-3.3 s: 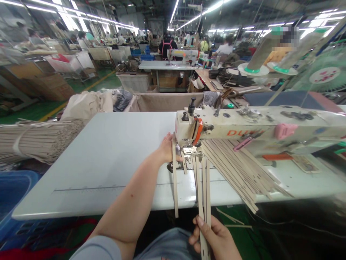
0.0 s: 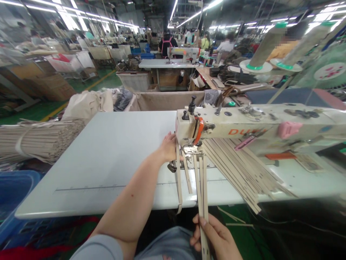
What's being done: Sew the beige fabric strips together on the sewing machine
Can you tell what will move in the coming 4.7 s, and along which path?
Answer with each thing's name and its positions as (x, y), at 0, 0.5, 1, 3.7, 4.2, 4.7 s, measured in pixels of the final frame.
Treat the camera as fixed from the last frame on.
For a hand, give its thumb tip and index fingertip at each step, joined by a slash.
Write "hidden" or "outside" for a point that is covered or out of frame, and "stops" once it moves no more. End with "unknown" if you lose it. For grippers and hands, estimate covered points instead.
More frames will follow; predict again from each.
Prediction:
beige fabric strip: (187, 173) (185, 161) hidden hidden hidden hidden
beige fabric strip: hidden hidden (199, 198) (190, 186) (187, 174) hidden
left hand: (181, 159)/(182, 139) (181, 158)/(182, 138) (179, 153)/(177, 137) unknown
right hand: (200, 213)/(194, 220) (200, 214)/(194, 216) (201, 213)/(194, 216) (196, 203)/(195, 207) (199, 212)/(195, 222) (200, 212)/(197, 218)

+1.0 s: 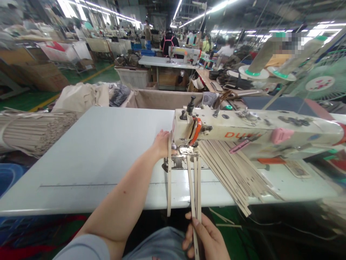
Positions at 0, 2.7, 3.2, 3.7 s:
beige fabric strip: (192, 199) (184, 186) (181, 174) hidden
right hand: (193, 214)/(186, 216) (188, 203)/(187, 207) (191, 213)/(186, 223) (192, 213)/(188, 219)

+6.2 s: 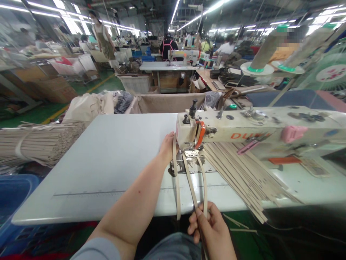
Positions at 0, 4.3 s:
right hand: (195, 205)/(197, 210) (200, 200)/(197, 194)

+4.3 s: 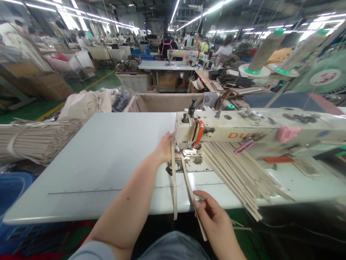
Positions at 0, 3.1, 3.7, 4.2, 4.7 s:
beige fabric strip: hidden (192, 197) (191, 197) (189, 191) (186, 175)
right hand: (197, 198)/(194, 193) (195, 208)/(194, 211) (193, 205)/(193, 212) (197, 205)/(194, 213) (202, 216)/(198, 216)

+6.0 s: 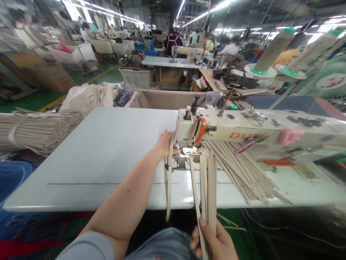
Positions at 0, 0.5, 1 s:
bunch of beige fabric strips: (209, 201) (205, 199) (203, 196)
beige fabric strip: (197, 202) (190, 196) (188, 193)
right hand: (200, 214)/(196, 226) (192, 205)/(192, 207) (190, 197)/(192, 199)

